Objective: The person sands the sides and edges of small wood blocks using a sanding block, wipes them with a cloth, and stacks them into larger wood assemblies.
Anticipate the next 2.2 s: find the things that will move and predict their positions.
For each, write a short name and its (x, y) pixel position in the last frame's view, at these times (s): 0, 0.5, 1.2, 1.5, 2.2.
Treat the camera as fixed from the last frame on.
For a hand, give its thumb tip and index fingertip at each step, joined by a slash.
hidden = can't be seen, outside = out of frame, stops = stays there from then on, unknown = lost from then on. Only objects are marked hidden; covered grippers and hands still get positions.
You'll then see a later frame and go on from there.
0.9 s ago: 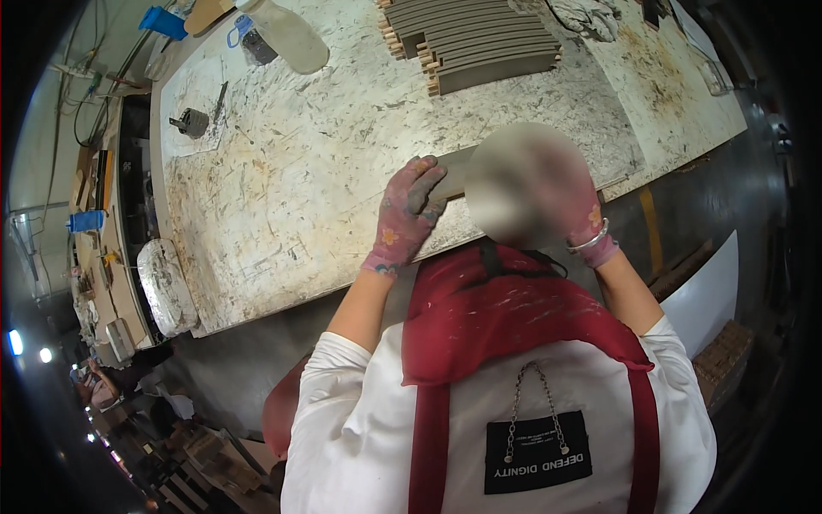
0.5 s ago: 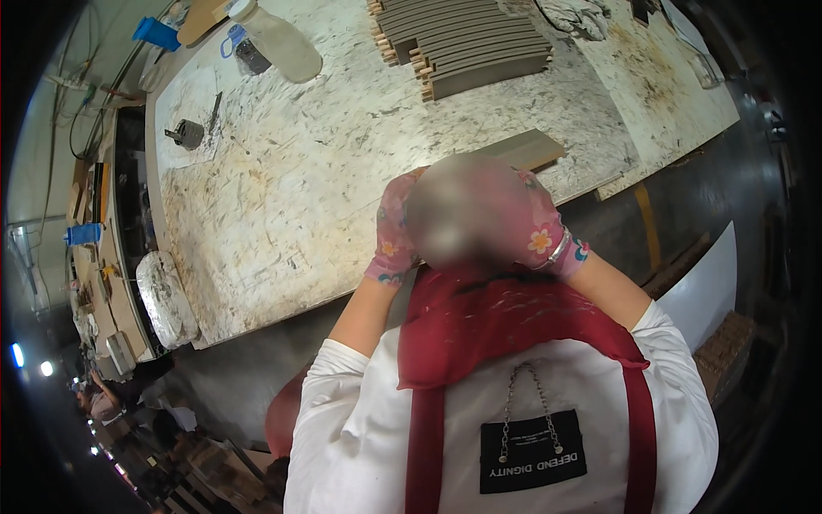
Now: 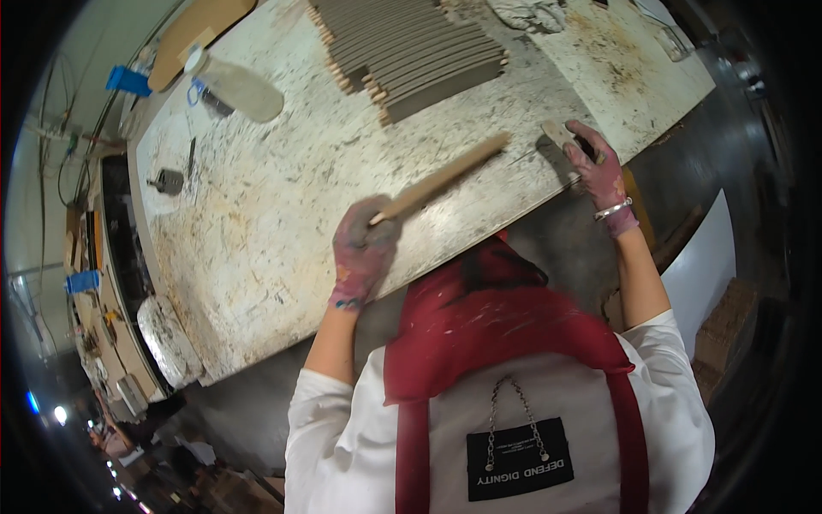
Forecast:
flat gray wood block with dowels: (441, 177) (421, 142) (421, 142) (421, 142) (387, 192)
small gray sanding block: (560, 136) outside (606, 122) (575, 101) (365, 200)
stained white cloth: (528, 14) (528, 14) (562, 135) (397, 188) (319, 249)
left hand: (385, 225)/(384, 202) (322, 243)/(302, 231) (541, 126)/(535, 85) (386, 172)/(372, 139) (323, 240)/(327, 215)
right hand: (565, 148)/(566, 126) outside (633, 106)/(588, 97) (609, 104)/(548, 98) (380, 198)/(367, 189)

